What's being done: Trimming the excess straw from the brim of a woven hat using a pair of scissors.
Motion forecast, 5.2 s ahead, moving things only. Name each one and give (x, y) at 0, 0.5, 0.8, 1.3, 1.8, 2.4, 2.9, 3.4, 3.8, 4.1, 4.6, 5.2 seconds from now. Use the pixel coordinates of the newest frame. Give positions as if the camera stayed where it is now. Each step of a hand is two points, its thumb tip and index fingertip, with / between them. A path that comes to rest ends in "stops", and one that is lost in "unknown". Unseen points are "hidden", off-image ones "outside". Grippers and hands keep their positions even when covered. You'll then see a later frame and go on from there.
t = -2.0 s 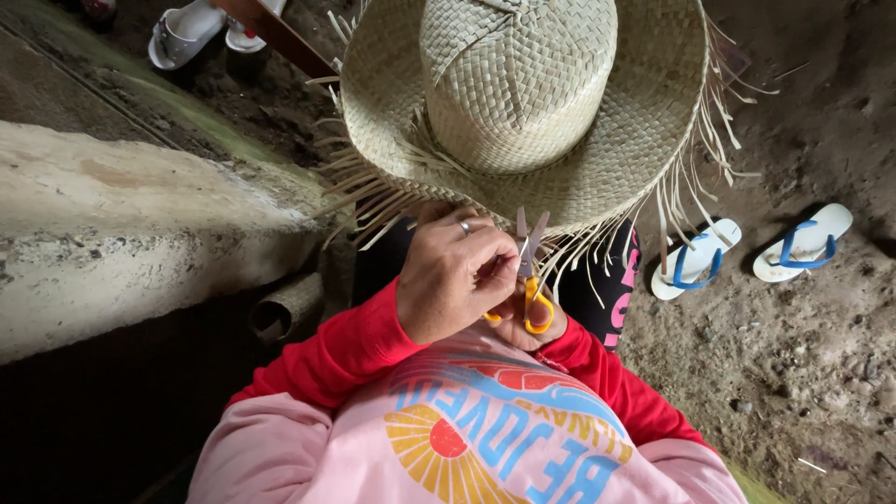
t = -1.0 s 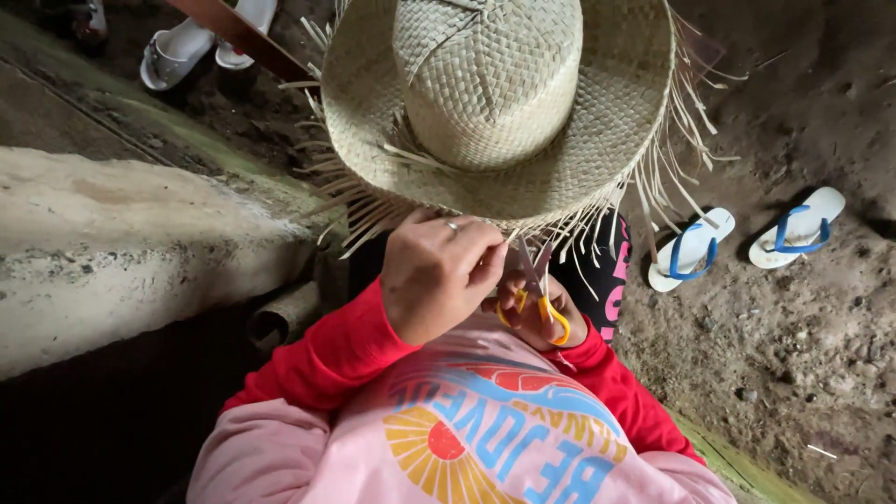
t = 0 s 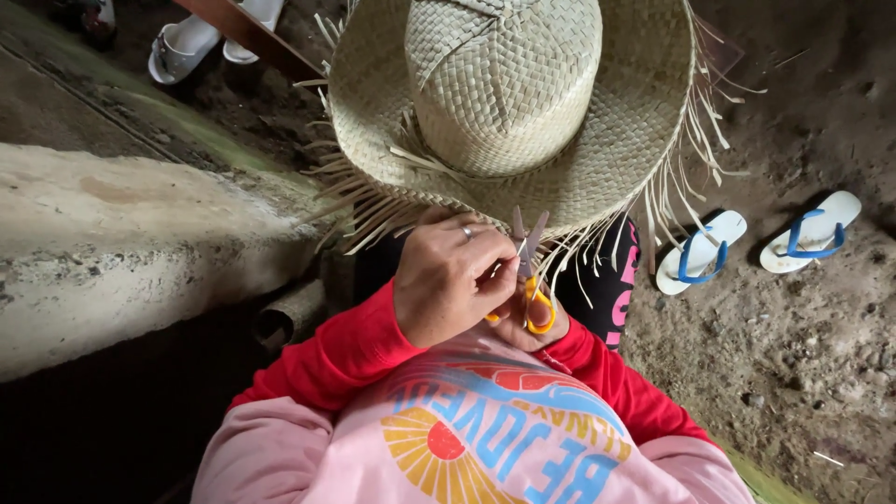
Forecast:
yellow-handled scissors: (525, 273) (549, 301) (557, 299) (540, 292) (527, 274) (527, 271) (571, 296) (557, 289) (536, 279) (527, 271) (533, 273) (664, 401)
left hand: (517, 256)/(506, 265) (484, 207)/(488, 211) (509, 232)/(485, 259) (519, 255)/(511, 263) (522, 263)/(510, 275) (522, 262)/(509, 274) (492, 187)/(495, 200) (533, 245)/(520, 254) (531, 254)/(519, 268) (528, 259)/(518, 272) (531, 256)/(521, 272) (542, 253)/(518, 257)
right hand: (534, 306)/(488, 274) (568, 347)/(535, 286) (577, 345)/(529, 294) (566, 342)/(519, 289) (544, 319)/(522, 282) (536, 321)/(515, 302) (593, 341)/(560, 287) (579, 339)/(535, 288) (564, 331)/(525, 286) (560, 328)/(519, 290) (559, 327)/(511, 300) (719, 450)/(689, 409)

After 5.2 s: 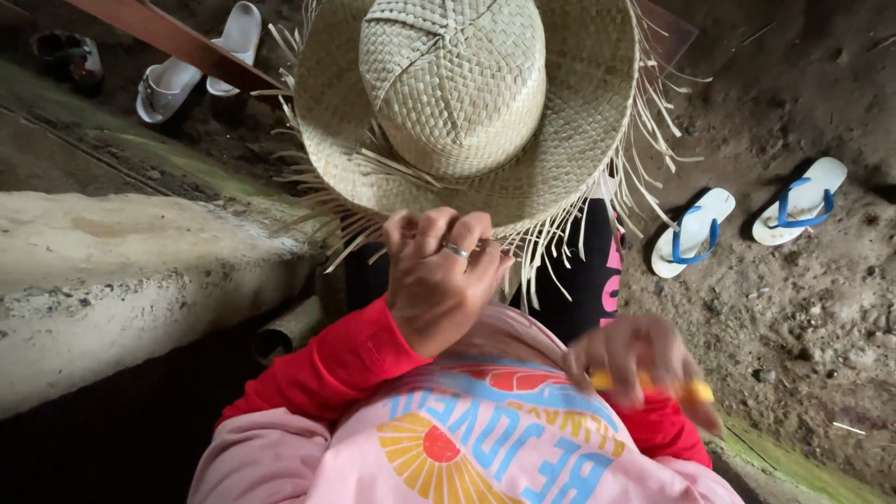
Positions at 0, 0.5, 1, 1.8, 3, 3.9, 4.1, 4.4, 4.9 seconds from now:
yellow-handled scissors: (647, 384) (542, 291) (518, 274) (508, 265) (539, 289) (512, 269) (510, 267) (523, 275) (565, 280)
right hand: (706, 426)/(670, 388) (567, 332)/(533, 282) (540, 314)/(504, 274) (523, 306)/(485, 254) (568, 329)/(520, 284) (535, 304)/(501, 269) (537, 304)/(502, 265) (558, 310)/(517, 269) (599, 324)/(550, 275)

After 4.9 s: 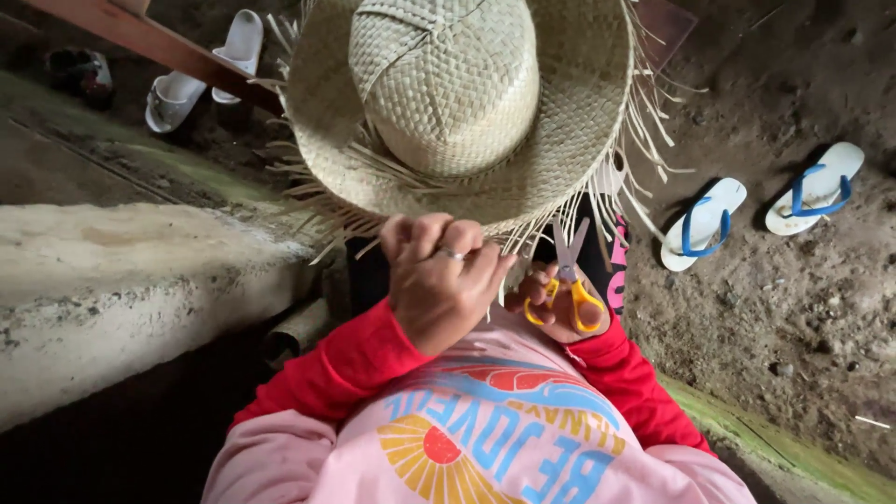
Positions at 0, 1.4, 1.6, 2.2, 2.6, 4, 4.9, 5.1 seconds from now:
yellow-handled scissors: (566, 277) (520, 267) (517, 267) (560, 281) (556, 289) (515, 266) (550, 285) (552, 285)
left hand: (508, 249)/(494, 255) (508, 265)/(495, 273) (505, 266)/(496, 276) (509, 260)/(484, 280) (501, 260)/(499, 260) (506, 266)/(502, 270) (511, 252)/(498, 258) (506, 253)/(506, 259)
right hand: (600, 320)/(550, 272) (554, 302)/(490, 254) (557, 309)/(504, 270) (599, 319)/(542, 275) (585, 331)/(537, 288) (537, 308)/(502, 269) (577, 331)/(532, 282) (577, 331)/(541, 280)

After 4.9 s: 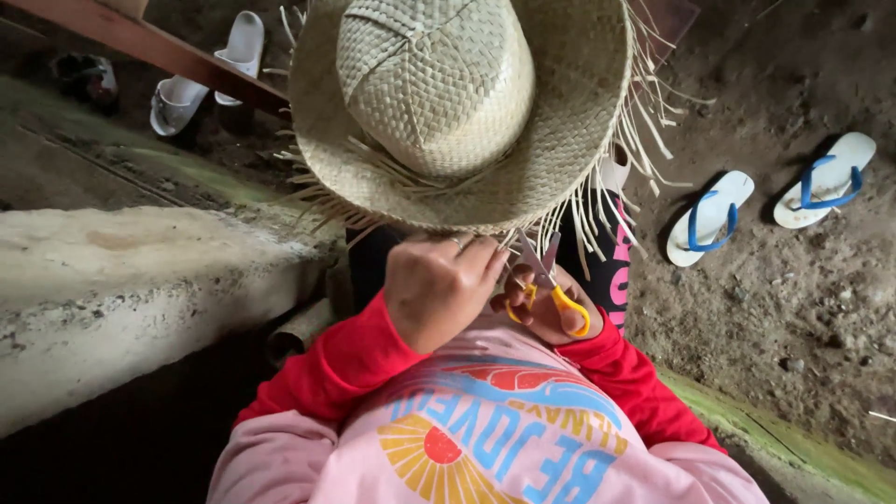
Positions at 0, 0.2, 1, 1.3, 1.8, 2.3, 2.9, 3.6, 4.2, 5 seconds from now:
yellow-handled scissors: (545, 283) (546, 283) (500, 264) (501, 263) (500, 267) (535, 284) (548, 300) (504, 262) (506, 264) (537, 285)
left hand: (501, 250)/(488, 257) (496, 251)/(495, 257) (489, 255)/(486, 268) (490, 253)/(488, 269) (488, 258)/(486, 269) (451, 183)/(469, 176) (486, 247)/(484, 253) (494, 251)/(487, 269) (491, 254)/(484, 271) (490, 249)/(475, 261)
right hand: (572, 329)/(526, 280) (571, 329)/(535, 277) (515, 305)/(472, 258) (527, 305)/(474, 255) (537, 309)/(472, 255) (562, 335)/(518, 279) (581, 354)/(538, 304) (524, 302)/(491, 259) (535, 305)/(494, 263) (553, 331)/(520, 281)

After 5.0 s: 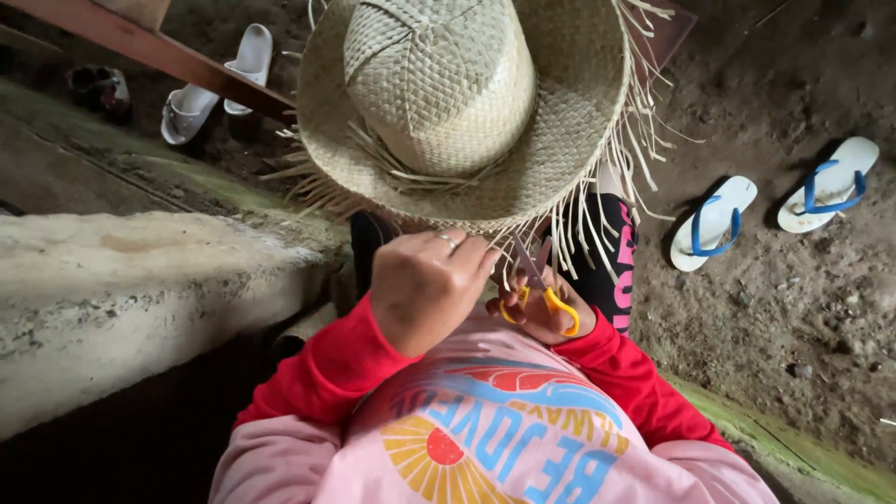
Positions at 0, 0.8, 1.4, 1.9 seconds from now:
yellow-handled scissors: (538, 286) (506, 263) stops
right hand: (554, 331)/(521, 282) (522, 306)/(478, 263) (539, 303)/(485, 255) (537, 307)/(481, 256)

